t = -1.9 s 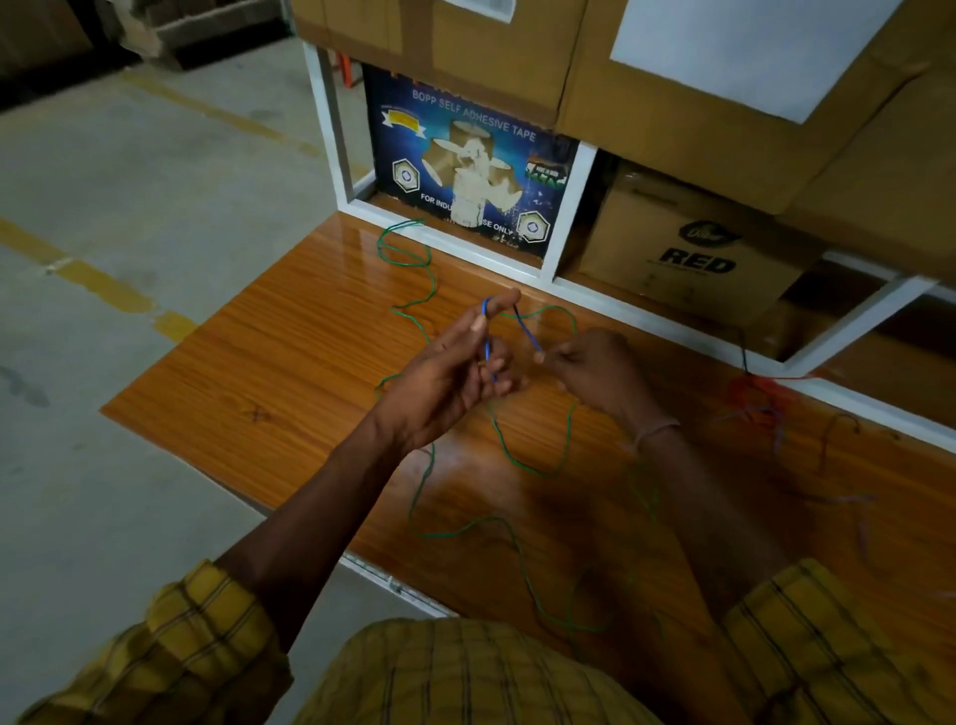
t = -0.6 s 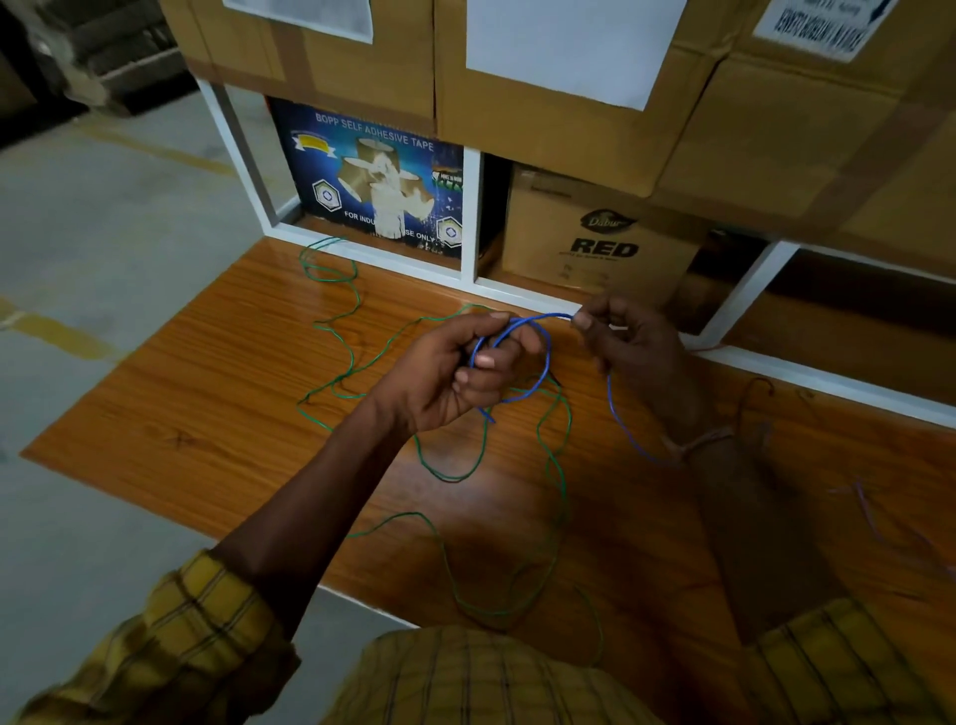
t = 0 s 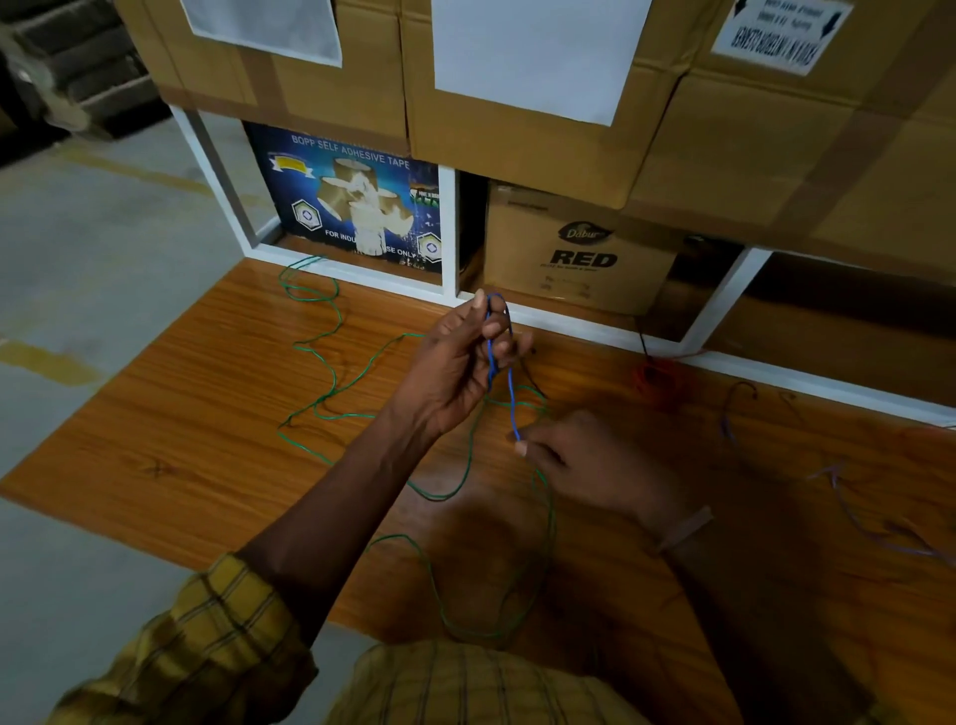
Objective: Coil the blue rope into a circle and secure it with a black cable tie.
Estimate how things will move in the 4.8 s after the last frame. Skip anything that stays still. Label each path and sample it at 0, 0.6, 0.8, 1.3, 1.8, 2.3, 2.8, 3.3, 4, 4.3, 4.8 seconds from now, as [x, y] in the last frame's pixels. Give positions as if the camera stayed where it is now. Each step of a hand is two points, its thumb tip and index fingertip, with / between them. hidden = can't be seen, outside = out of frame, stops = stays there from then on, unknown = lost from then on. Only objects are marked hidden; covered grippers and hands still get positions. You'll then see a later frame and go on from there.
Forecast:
blue rope: [500, 356] [535, 368] [537, 362] [511, 343] [542, 382] [542, 358] [534, 330] [521, 340] [546, 378] [551, 358] [552, 345]
left hand: [487, 301]/[509, 312] [538, 363]/[559, 378] [531, 345]/[565, 385] [504, 302]/[546, 299] [542, 351]/[556, 368] [530, 323]/[572, 356] [509, 289]/[551, 310] [523, 285]/[539, 302] [552, 353]/[549, 398] [531, 316]/[534, 351] [520, 296]/[530, 328]
right hand: [514, 441]/[524, 451] [609, 371]/[600, 381] [639, 315]/[625, 336] [540, 422]/[541, 443] [611, 391]/[604, 395] [598, 349]/[588, 363] [549, 418]/[549, 401] [524, 456]/[523, 456] [606, 376]/[604, 371] [577, 411]/[571, 395] [585, 438]/[563, 400]

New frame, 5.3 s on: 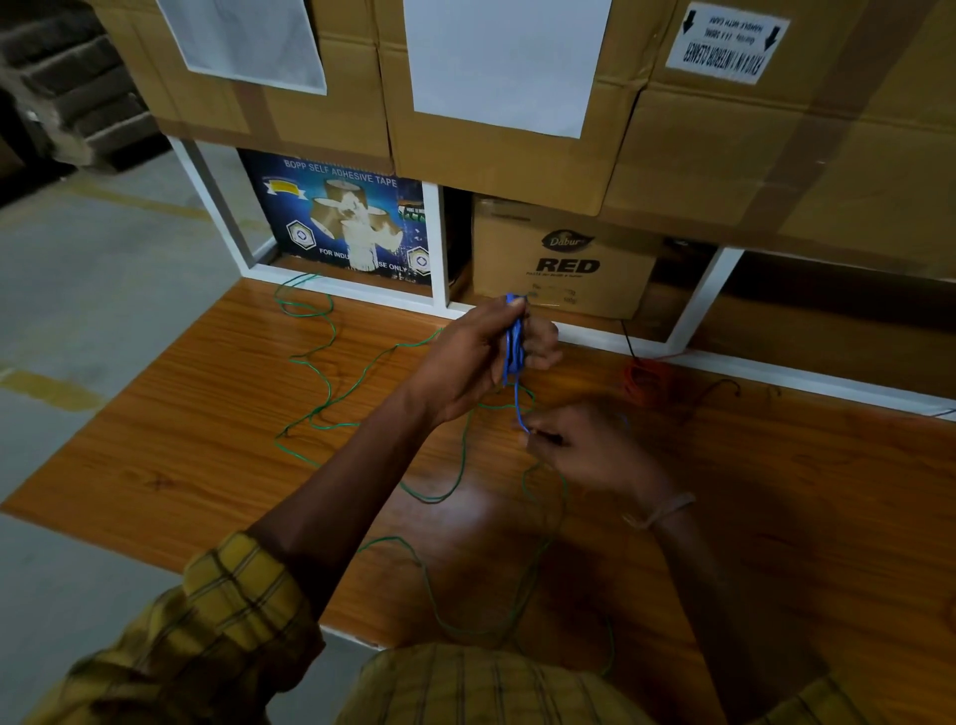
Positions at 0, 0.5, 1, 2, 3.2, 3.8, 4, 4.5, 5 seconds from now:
blue rope: [515, 344] [529, 359] [534, 353] [508, 342] [489, 328] [499, 343] [505, 344] [497, 336] [487, 331]
left hand: [525, 304]/[539, 321] [534, 343]/[519, 366] [517, 305]/[546, 344] [523, 360]/[526, 359] [480, 288]/[499, 296] [525, 345]/[516, 369] [532, 358]/[526, 358] [493, 309]/[501, 332] [496, 324]/[492, 366]
right hand: [528, 436]/[534, 441] [591, 377]/[575, 386] [568, 370]/[563, 379] [574, 410]/[565, 406] [542, 424]/[533, 419] [595, 351]/[581, 362] [582, 356]/[579, 362] [556, 432]/[553, 421] [578, 348]/[570, 392]

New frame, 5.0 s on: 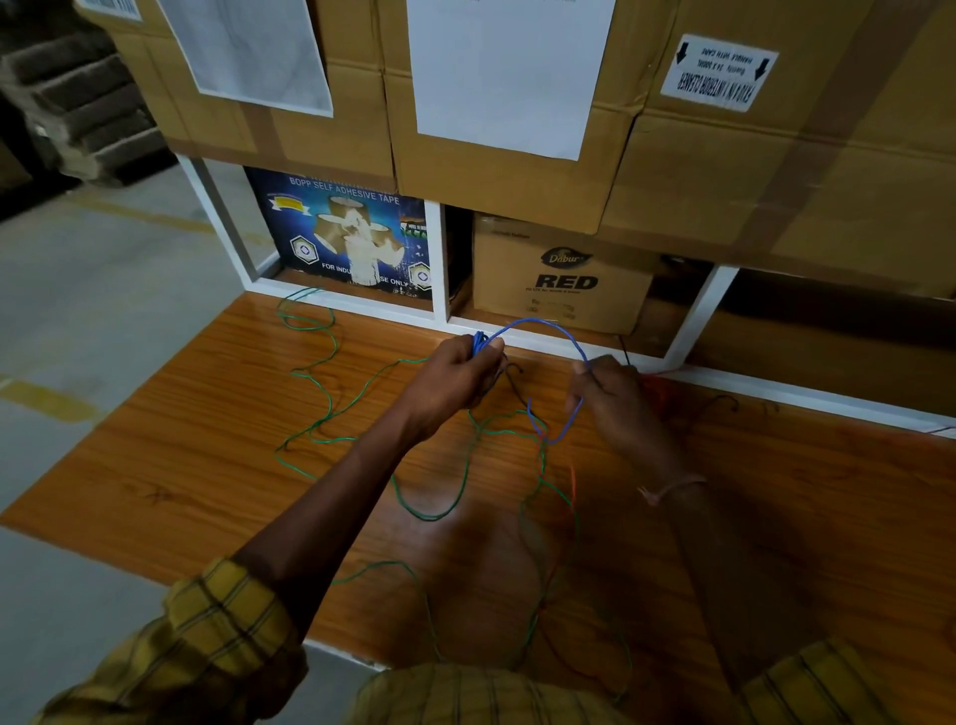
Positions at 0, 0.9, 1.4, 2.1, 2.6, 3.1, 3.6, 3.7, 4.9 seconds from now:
blue rope: [487, 347] [510, 364] [468, 328] [520, 362] [523, 388] [530, 364] [537, 381] [543, 396] [654, 437]
left hand: [497, 340]/[492, 380] [500, 336]/[518, 349] [486, 315]/[514, 330] [508, 317]/[538, 384] [520, 327]/[509, 382] [528, 310]/[528, 340] [524, 322]/[513, 352] [524, 343]/[520, 363] [639, 401]/[641, 413]
right hand: [577, 363]/[569, 407] [570, 379]/[572, 402] [508, 422]/[518, 413] [551, 317]/[557, 319] [566, 330]/[561, 338] [544, 366]/[550, 332] [554, 387]/[556, 360] [558, 402]/[562, 379] [695, 421]/[675, 430]

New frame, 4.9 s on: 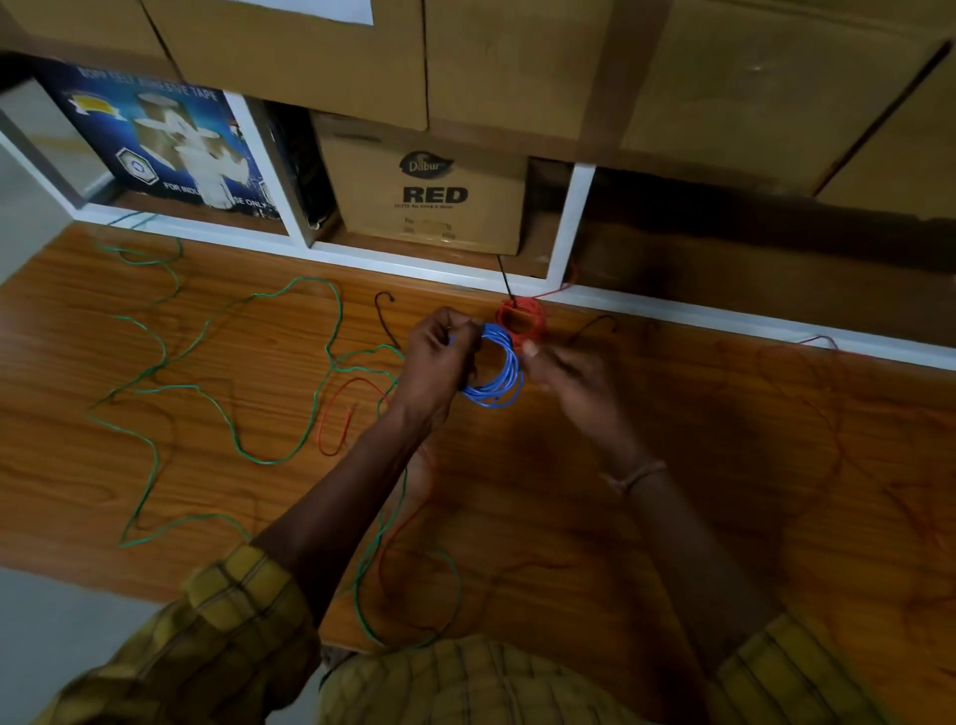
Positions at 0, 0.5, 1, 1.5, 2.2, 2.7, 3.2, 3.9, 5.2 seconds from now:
blue rope: [488, 366] [491, 363] [484, 357] [477, 360] [488, 360] [500, 349] [510, 350] stops
black cable tie: hidden [657, 323] [637, 314] [549, 344] [500, 347] [509, 319] [520, 287] [516, 279] [498, 273]
left hand: [475, 327]/[472, 341] [473, 325]/[471, 338] [465, 320]/[462, 335] [458, 323]/[462, 330] [473, 319]/[470, 323] [487, 314]/[482, 314] [501, 291]/[507, 301] [497, 290]/[502, 295] [497, 285]/[493, 297]
right hand: [527, 346]/[518, 357] [648, 348]/[638, 361] [635, 333]/[625, 338] [551, 333]/[542, 326] [512, 347]/[512, 353] [526, 331]/[525, 329] [540, 297]/[562, 273] [539, 294]/[557, 267] [526, 297]/[519, 283]

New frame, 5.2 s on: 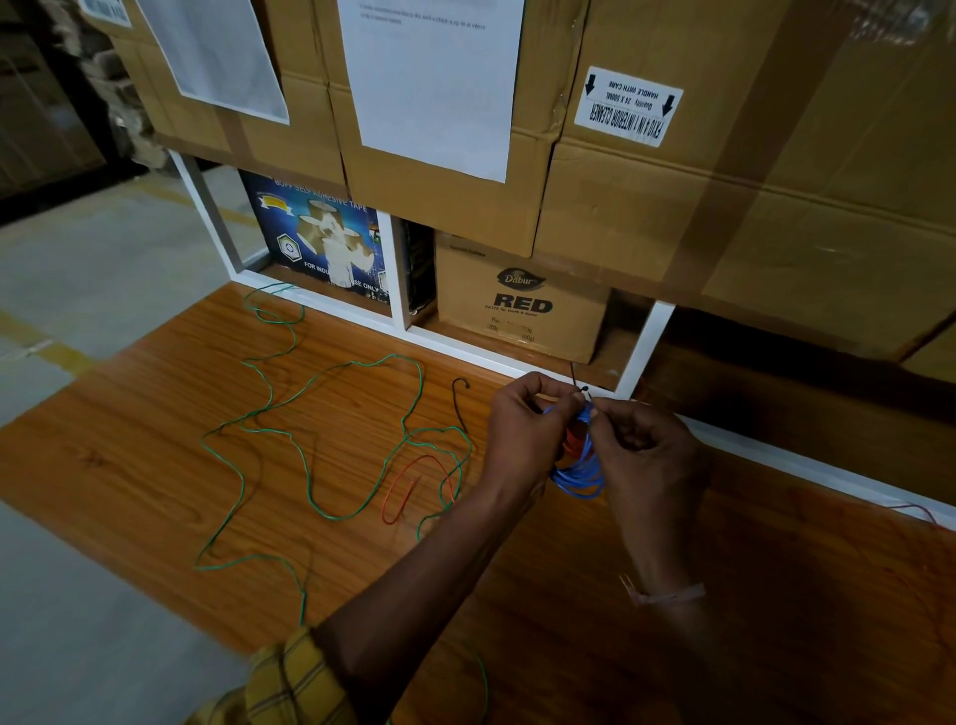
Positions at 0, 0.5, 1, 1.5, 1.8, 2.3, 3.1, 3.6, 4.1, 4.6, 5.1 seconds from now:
blue rope: [580, 454] [578, 455] [580, 456] [581, 458] [581, 461] [569, 461] [557, 461] [543, 461] [551, 461] [540, 460] [532, 395]
black cable tie: [584, 396] [584, 397] [585, 401] [587, 403] [593, 409] [593, 407] [574, 413] [555, 402] [561, 410] [551, 410] [532, 371]
left hand: [574, 398]/[568, 407] [573, 400]/[570, 405] [574, 401]/[574, 402] [576, 407]/[579, 410] [578, 411]/[582, 415] [568, 410]/[571, 415] [550, 406]/[553, 417] [538, 413]/[537, 417] [545, 413]/[544, 419] [532, 423]/[541, 425] [498, 408]/[501, 417]
right hand: [600, 415]/[596, 402] [597, 415]/[594, 401] [599, 419]/[596, 405] [601, 419]/[599, 406] [602, 420]/[625, 411] [614, 415]/[607, 398] [600, 404]/[605, 407] [580, 397]/[581, 382] [571, 398]/[580, 409] [548, 460]/[559, 450] [537, 389]/[549, 389]

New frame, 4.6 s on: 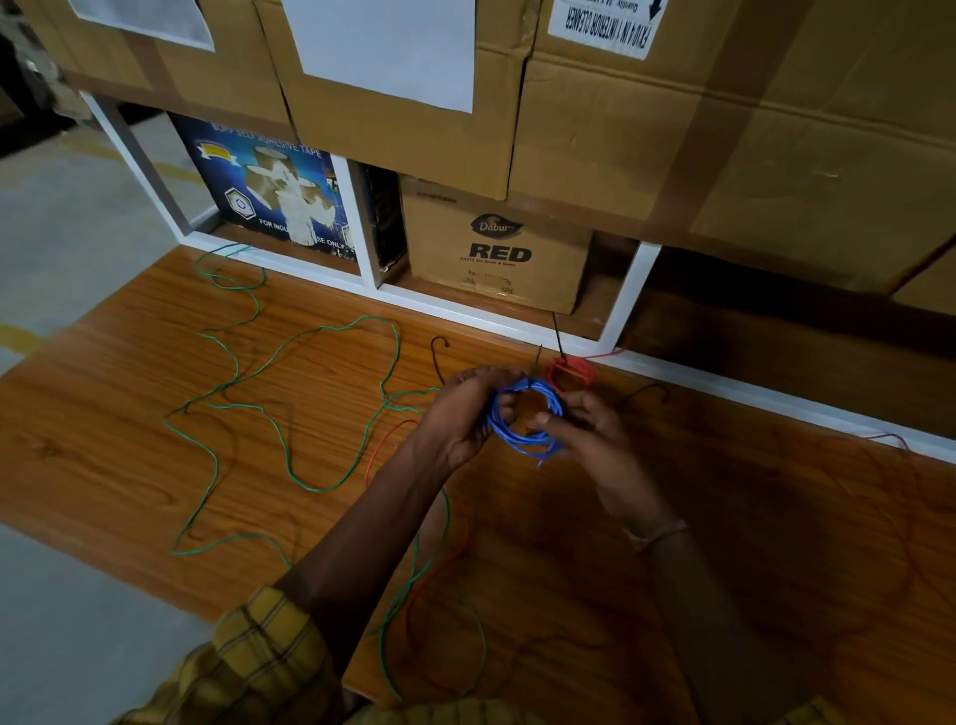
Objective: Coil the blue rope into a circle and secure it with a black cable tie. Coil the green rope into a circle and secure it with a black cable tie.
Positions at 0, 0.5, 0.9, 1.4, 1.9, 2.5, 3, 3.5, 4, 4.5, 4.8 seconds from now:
blue rope: [526, 417] [514, 350] stops
black cable tie: [535, 365] [514, 325] [502, 324] stops
green rope: [284, 431] [284, 431] [284, 431] [284, 431] [284, 431] [284, 431] [236, 326] [272, 321] [244, 314] [227, 324] [211, 364]
left hand: [517, 381]/[526, 382] [480, 367]/[483, 376] [460, 385]/[469, 380] [337, 425]/[345, 424] [228, 388]/[230, 381] [199, 289]/[184, 282] [221, 275]/[230, 267] [212, 272]/[212, 273] [179, 259]/[197, 290] [188, 253]/[205, 220] [191, 273]/[197, 240]
right hand: [534, 418]/[545, 406] [520, 343]/[532, 343] [533, 353]/[532, 345] [431, 406]/[418, 395] [304, 426]/[291, 413] [245, 384]/[235, 368] [275, 269]/[271, 281] [290, 267]/[280, 267] [316, 247]/[296, 245] [216, 336]/[221, 358] [162, 427]/[159, 414]

